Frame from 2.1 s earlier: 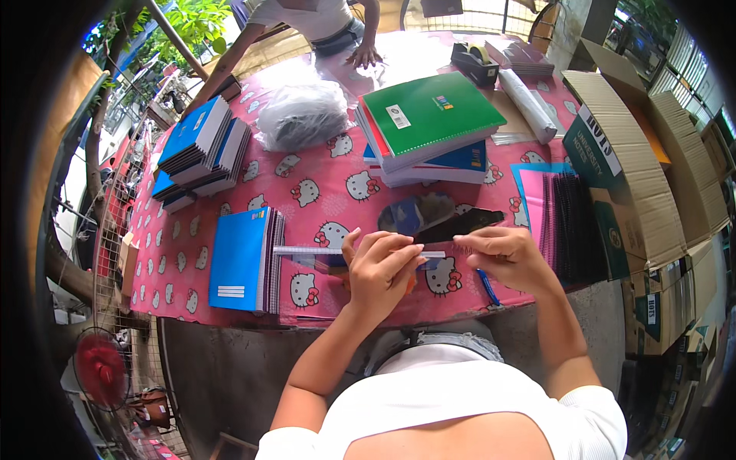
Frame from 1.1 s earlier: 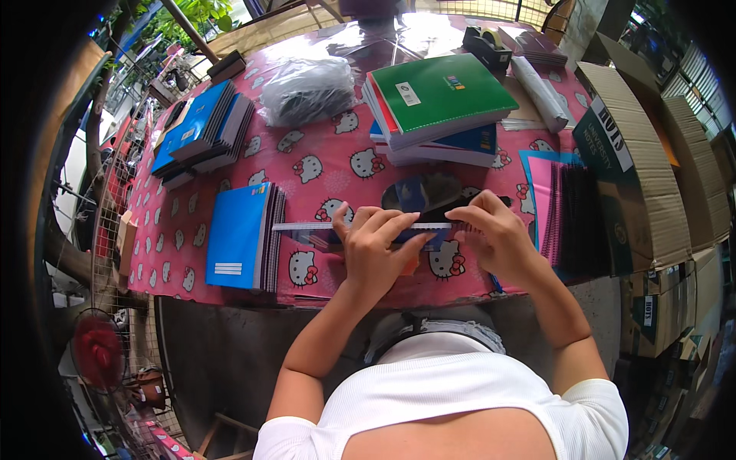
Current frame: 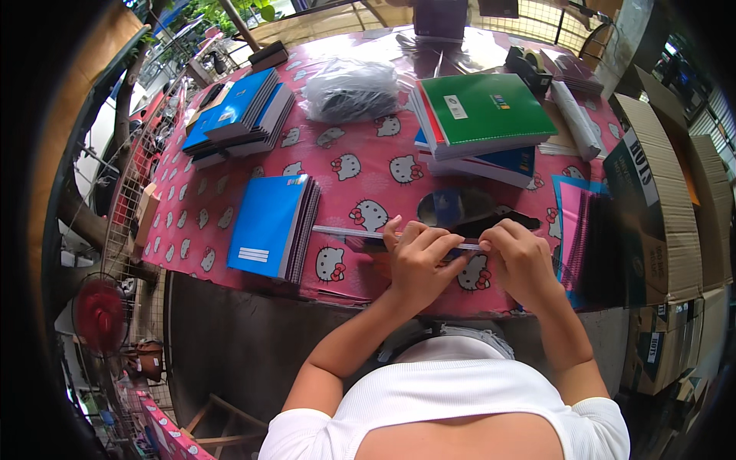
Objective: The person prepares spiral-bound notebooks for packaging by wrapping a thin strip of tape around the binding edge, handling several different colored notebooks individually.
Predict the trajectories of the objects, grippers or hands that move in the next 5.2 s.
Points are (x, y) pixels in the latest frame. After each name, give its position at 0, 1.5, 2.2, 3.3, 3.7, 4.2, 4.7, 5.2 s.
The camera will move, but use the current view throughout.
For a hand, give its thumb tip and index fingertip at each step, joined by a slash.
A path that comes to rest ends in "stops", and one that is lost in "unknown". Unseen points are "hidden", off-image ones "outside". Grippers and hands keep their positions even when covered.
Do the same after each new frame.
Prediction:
dark blue notebook: (382, 240) (409, 235) (417, 242) (420, 237) (417, 236) (407, 234) (408, 234) (420, 231)
blue camouflage slide sandal: (455, 207) (494, 201) (503, 184) (429, 178) (388, 190) (384, 177) (437, 190) (452, 206)
blue-handled pliers: (514, 287) (514, 287) (514, 287) (514, 287) (514, 287) (514, 287) (514, 287) (510, 303)
black spiral coil: (483, 247) (511, 239) (497, 243) (456, 227) (440, 221) (419, 220) (416, 222) (425, 208)
left hand: (464, 253)/(458, 238) (450, 243)/(437, 230) (429, 244)/(411, 229) (383, 228)/(362, 209) (365, 222)/(347, 206) (341, 223)/(328, 199) (338, 216)/(336, 203) (353, 204)/(343, 200)
right hand: (481, 247)/(486, 237) (493, 231)/(488, 206) (478, 224)/(469, 196) (424, 209)/(406, 183) (421, 205)/(402, 184) (399, 206)/(380, 184) (459, 214)/(459, 183) (503, 300)/(514, 286)

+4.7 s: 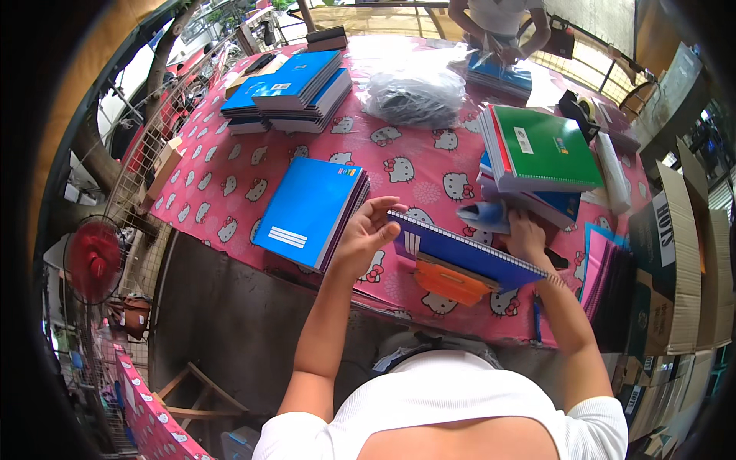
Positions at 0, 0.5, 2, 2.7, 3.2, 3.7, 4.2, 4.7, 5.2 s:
dark blue notebook: (466, 253) (481, 253) (309, 221) (310, 218) (311, 218) (310, 215) (311, 213) (310, 217) (312, 208)
blue camouflage slide sandal: (488, 215) (499, 234) stops
blue-handled pliers: (537, 316) (535, 333) (528, 323) stops
black spiral coil: (476, 243) (490, 232) (342, 230) (345, 239) (345, 240) (344, 241) (343, 240) (345, 239) (345, 219)
left hand: (400, 220)/(400, 207) (424, 213)/(413, 205) (341, 168)/(345, 153) (250, 234)/(258, 230) (251, 227)/(249, 226) (332, 221)/(334, 201) (305, 214)/(294, 196) (240, 235)/(258, 230) (234, 206)/(228, 199)
right hand: (498, 241)/(504, 212) (527, 329)/(538, 318) (545, 259)/(549, 252) (347, 155)/(354, 166) (349, 158)/(357, 168) (348, 162)/(354, 167) (324, 200)/(329, 173) (350, 155)/(357, 169) (502, 178)/(492, 157)

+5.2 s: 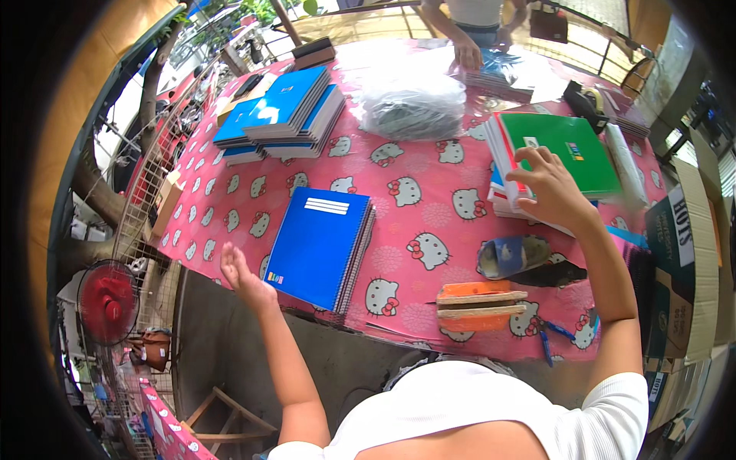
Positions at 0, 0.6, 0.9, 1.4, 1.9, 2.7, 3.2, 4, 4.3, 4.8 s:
green notebook: (563, 153) (525, 258) (511, 290) (496, 293) (476, 296) (474, 302) (478, 323) (473, 303) stops
black spiral coil: hidden hidden hidden hidden hidden (562, 310) (551, 347) (619, 322) (612, 325) (613, 317)
left hand: (239, 250)/(232, 242) (481, 285)/(480, 273) (477, 315)/(463, 302) (453, 308)/(436, 292) (532, 316)/(543, 283) (541, 316)/(542, 305) (526, 353)/(533, 343) (535, 316)/(535, 305) (536, 316)/(538, 304) (540, 313)/(540, 302)
right hand: (519, 199)/(508, 177) (580, 270)/(620, 223) (554, 292)/(557, 280) (524, 297)/(524, 288) (598, 263)/(600, 260) (574, 321)/(577, 306) (555, 347)/(552, 339) (564, 317)/(571, 309) (561, 314)/(565, 305) (562, 309)/(567, 301)

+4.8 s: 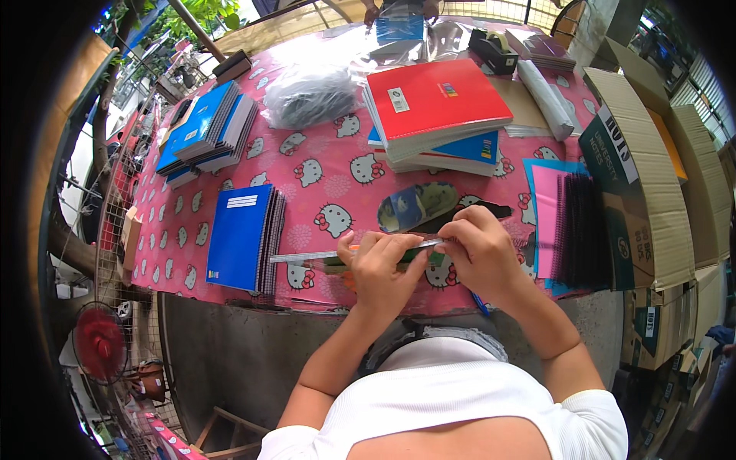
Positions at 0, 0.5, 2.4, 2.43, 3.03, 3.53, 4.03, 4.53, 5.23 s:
green notebook: (351, 255) (350, 255) (350, 268) (348, 269) (357, 269) (369, 260) (375, 260) stops
blue camouflage slide sandal: (419, 205) (419, 205) (419, 205) (419, 205) (423, 176) (490, 194) (428, 221) (396, 204) (369, 187)
black spiral coil: (517, 244) (488, 242) (448, 265) (446, 266) (471, 274) (465, 256) (465, 263) (454, 253) (404, 240)
left hand: (425, 254)/(419, 242) (428, 256)/(421, 245) (428, 275)/(418, 250) (428, 276)/(417, 251) (415, 274)/(401, 261) (405, 261)/(385, 231) (372, 260)/(362, 247) (363, 257)/(343, 239) (323, 258)/(303, 243)
right hand: (445, 245)/(446, 235) (454, 251)/(448, 239) (447, 270)/(445, 259) (447, 270)/(443, 260) (442, 209)/(442, 189) (454, 235)/(442, 213) (426, 233)/(411, 209) (413, 224)/(393, 198) (374, 224)/(347, 201)

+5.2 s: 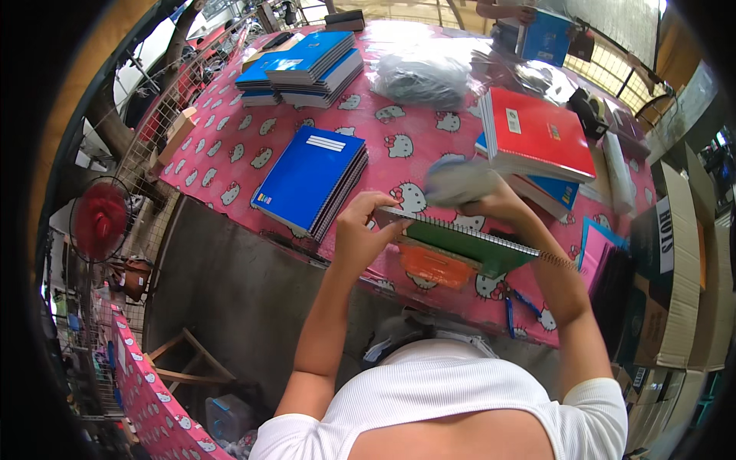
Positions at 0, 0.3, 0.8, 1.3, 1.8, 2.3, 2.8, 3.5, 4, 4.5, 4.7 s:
green notebook: (458, 242) (452, 244) (454, 239) (444, 231) (458, 235) (457, 234) (514, 239) (304, 140) (313, 171) stops
blue camouflage slide sandal: (462, 182) (435, 196) (474, 212) (480, 210) stops
blue-handled pliers: (516, 305) (516, 305) (516, 305) (516, 305) (516, 305) (515, 311) (499, 267) (515, 287) (517, 296) stops
black spiral coil: (489, 238) (476, 250) (464, 235) (449, 221) (481, 232) (463, 221) (516, 236) (330, 146) (343, 181) stops
left hand: (407, 224)/(395, 202) (396, 215)/(379, 189) (388, 211)/(387, 191) (386, 214)/(382, 193) (387, 219)/(387, 202) (399, 202)/(396, 188) (468, 235)/(473, 225) (239, 176)/(237, 186) (254, 196)/(251, 189) (255, 191)/(247, 188) (375, 216)/(367, 187)
right hand: (463, 214)/(448, 184) (446, 213)/(429, 188) (496, 229)/(499, 197) (469, 227)/(486, 198) (392, 232)/(403, 217) (504, 318)/(529, 304) (477, 286)/(507, 257) (513, 287)/(525, 277) (521, 178)/(524, 166) (520, 167)/(512, 152) (513, 162)/(502, 148)

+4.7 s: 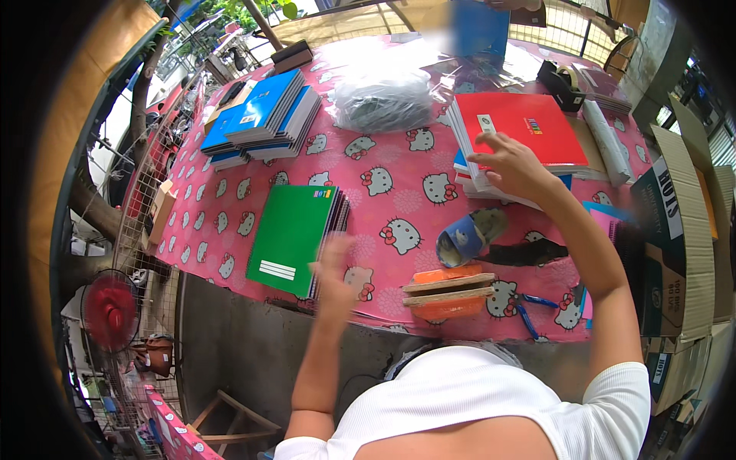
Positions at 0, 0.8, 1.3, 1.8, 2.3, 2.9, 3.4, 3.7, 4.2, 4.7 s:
red notebook: (521, 129) (517, 128) (519, 128) (518, 125) (518, 124) (517, 118) (519, 117) (498, 105) (506, 109) (468, 192)
left hand: (364, 273)/(348, 245) (427, 279)/(453, 259) (427, 278)/(452, 259) (425, 279)/(452, 258) (438, 281)/(452, 258) (477, 159)/(467, 160) (471, 173)/(439, 150) (475, 109)/(464, 85) (466, 100)/(451, 87) (399, 190)/(387, 172)
right hand: (491, 174)/(475, 162) (485, 167)/(472, 163) (487, 162)/(476, 163) (482, 167)/(474, 163) (485, 167)/(475, 159) (485, 167)/(474, 158) (486, 137)/(470, 124) (502, 109)/(485, 69) (546, 134)/(556, 107) (520, 245)/(528, 216)

